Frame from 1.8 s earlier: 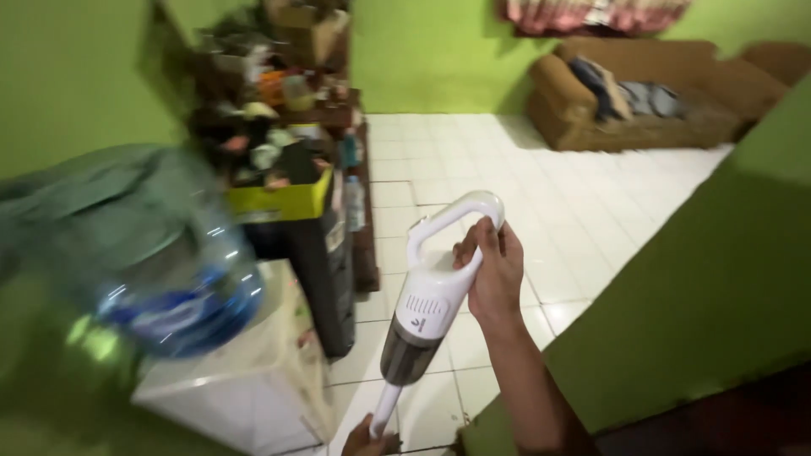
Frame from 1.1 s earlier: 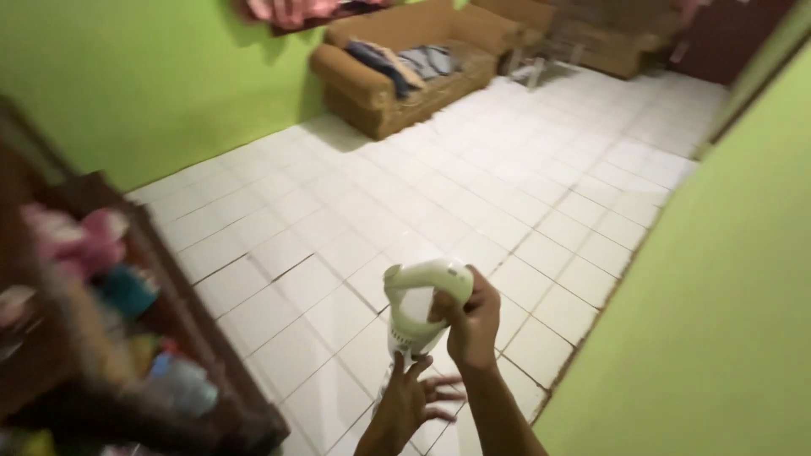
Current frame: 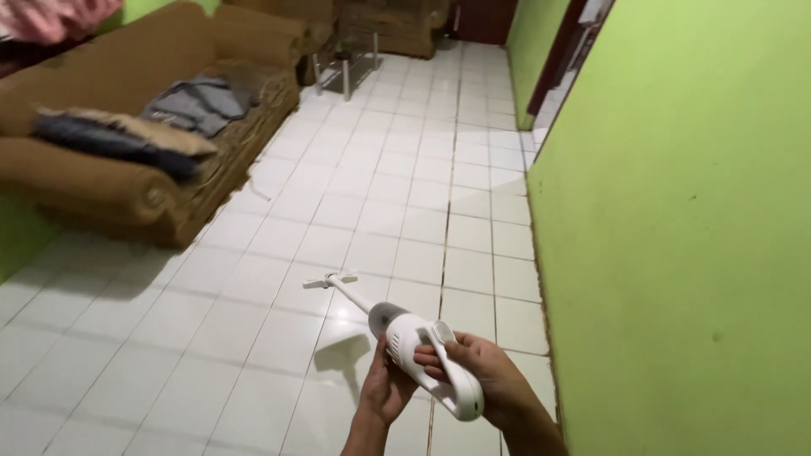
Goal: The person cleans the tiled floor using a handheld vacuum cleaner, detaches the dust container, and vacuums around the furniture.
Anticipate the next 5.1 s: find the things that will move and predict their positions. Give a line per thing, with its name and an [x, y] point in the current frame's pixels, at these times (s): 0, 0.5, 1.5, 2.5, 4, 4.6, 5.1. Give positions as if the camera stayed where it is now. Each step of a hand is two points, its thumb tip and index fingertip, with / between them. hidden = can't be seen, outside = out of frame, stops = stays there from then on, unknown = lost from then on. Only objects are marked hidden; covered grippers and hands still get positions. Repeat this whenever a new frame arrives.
white handheld stick vacuum cleaner: [402, 334] [442, 176] [490, 53] [538, 10] outside outside outside
left hand: [380, 331]/[414, 329] [416, 197]/[419, 205] [428, 48]/[432, 55] [496, 6]/[498, 11] outside outside outside
right hand: [447, 339]/[429, 344] [458, 185]/[448, 189] [498, 54]/[493, 62] [539, 10]/[539, 15] outside outside outside

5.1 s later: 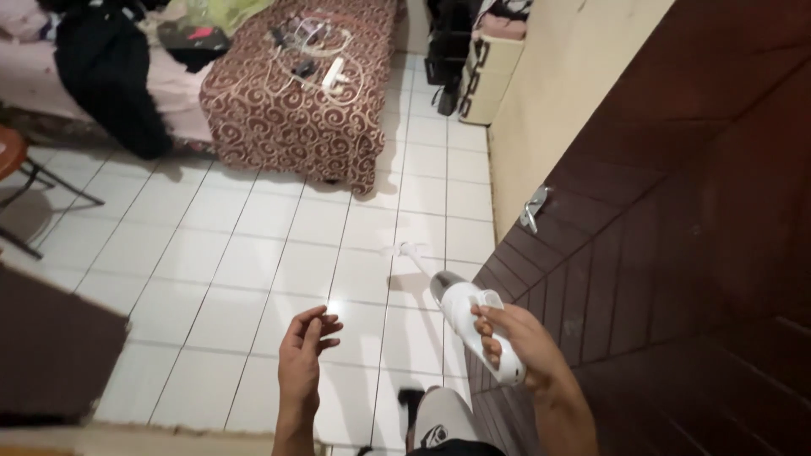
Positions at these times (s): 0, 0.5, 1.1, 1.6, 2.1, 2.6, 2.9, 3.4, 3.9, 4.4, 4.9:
white handheld stick vacuum cleaner: [457, 299] [464, 188] [475, 98] [453, 43] [442, 10] [436, 9] [435, 18] [433, 26] [432, 34] [432, 28] [429, 24]
left hand: [315, 318]/[326, 309] [353, 198]/[358, 198] [378, 114]/[382, 116] [374, 48]/[377, 51] [376, 4]/[378, 8] outside/[374, 7] outside/[381, 2] outside/[385, 4] [378, 43]/[375, 47] [381, 57]/[378, 60] [385, 44]/[383, 49]
right hand: [484, 309]/[470, 313] [476, 195]/[477, 207] [500, 103]/[483, 109] [470, 41]/[462, 49] [456, 10]/[450, 19] [443, 11]/[439, 18] [441, 22]/[438, 28] [441, 29]/[437, 36] [435, 39]/[440, 39] [437, 30]/[441, 32] [432, 26]/[437, 26]

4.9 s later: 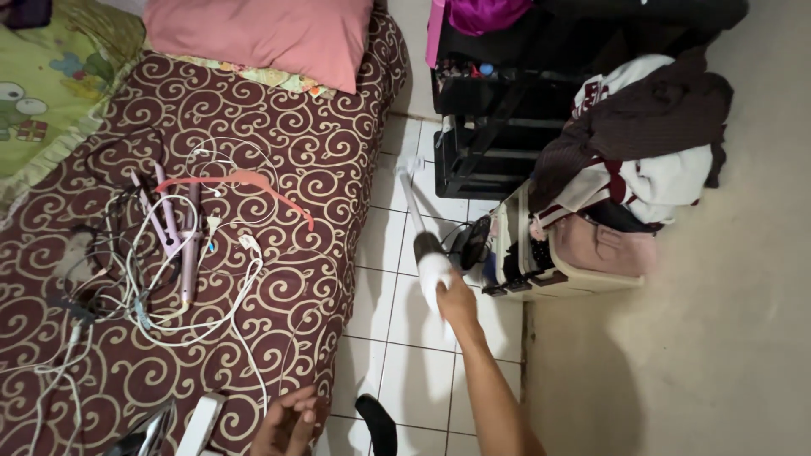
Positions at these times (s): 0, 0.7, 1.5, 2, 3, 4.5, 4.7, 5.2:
white handheld stick vacuum cleaner: [432, 260] [459, 341] [489, 365] [487, 428] outside outside outside outside
left hand: [307, 409]/[305, 395] [302, 421]/[303, 402] outside/[296, 437] outside outside outside outside outside
right hand: [437, 277]/[450, 262] [478, 373]/[484, 353] [505, 391]/[513, 380] [516, 448]/[523, 433] outside outside outside outside

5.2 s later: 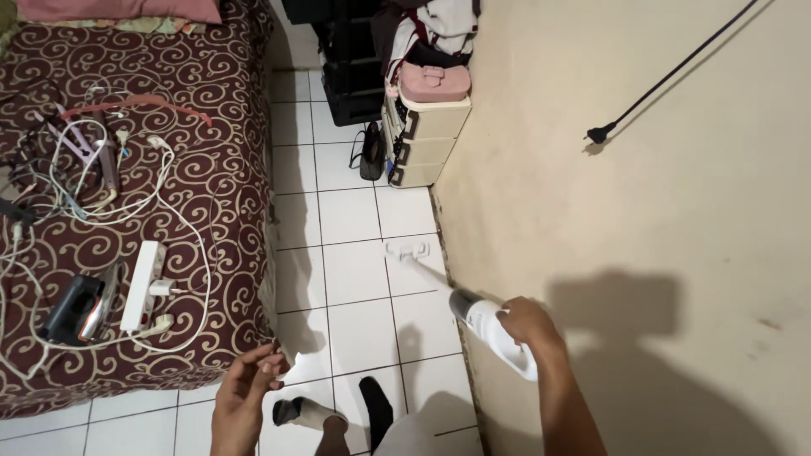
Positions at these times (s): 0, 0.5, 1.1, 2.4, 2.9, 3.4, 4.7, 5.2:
white handheld stick vacuum cleaner: [475, 313] [437, 288] [438, 280] [517, 344] [469, 309] [529, 388] [462, 379] [385, 319]
left hand: [267, 362]/[270, 349] [274, 361]/[277, 349] [285, 361]/[287, 351] [305, 368]/[306, 355] [299, 396]/[301, 380] [292, 419]/[295, 398] [266, 443]/[273, 424] outside
right hand: [500, 315]/[504, 312] [449, 299]/[454, 293] [451, 289]/[458, 286] [543, 348]/[548, 344] [482, 323]/[488, 314] [557, 388]/[560, 384] [492, 380]/[495, 370] [403, 332]/[411, 322]

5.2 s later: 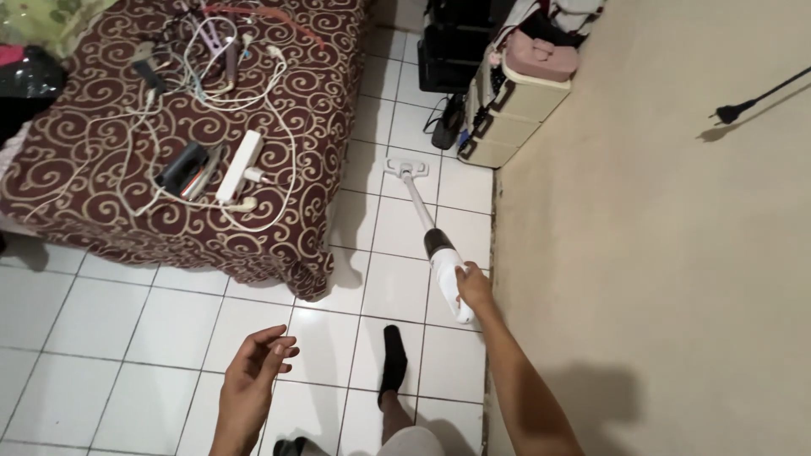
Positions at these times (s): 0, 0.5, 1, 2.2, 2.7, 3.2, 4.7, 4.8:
white handheld stick vacuum cleaner: [442, 255] [422, 301] [374, 277] [389, 215] [338, 282] [373, 245] [515, 319] [511, 291]
left hand: [282, 343]/[286, 330] [263, 366]/[267, 351] [372, 301]/[354, 296] [383, 231]/[370, 226] [321, 302]/[308, 291] [368, 266]/[355, 255] [306, 311]/[306, 295] [310, 313]/[308, 296]
right hand: [457, 269]/[464, 265] [444, 305]/[454, 297] [382, 298]/[368, 313] [580, 303]/[550, 300] [561, 312]/[527, 308] [574, 344]/[541, 336] [526, 352]/[547, 332] [518, 324]/[540, 306]

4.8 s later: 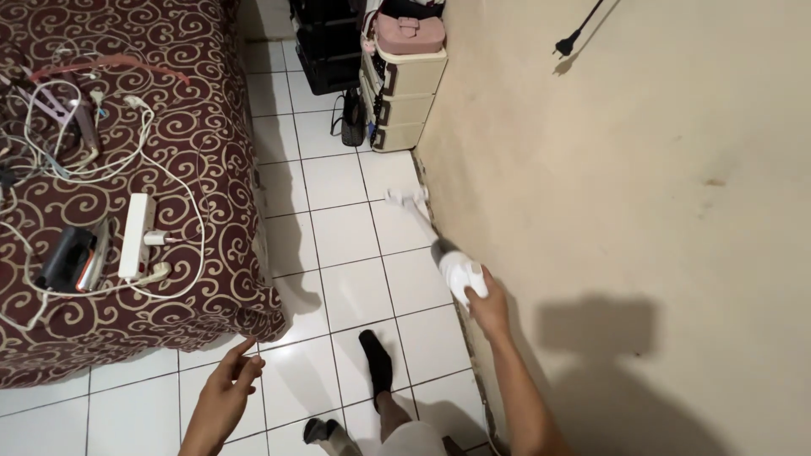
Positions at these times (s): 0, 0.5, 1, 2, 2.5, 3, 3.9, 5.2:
white handheld stick vacuum cleaner: [451, 261] [462, 278] [457, 335] outside outside outside outside [445, 450]
left hand: [259, 357]/[255, 340] [264, 367]/[261, 345] [280, 405]/[276, 379] outside outside outside outside outside
right hand: [466, 288]/[481, 265] [488, 299]/[496, 280] [479, 367]/[487, 347] outside outside outside outside outside

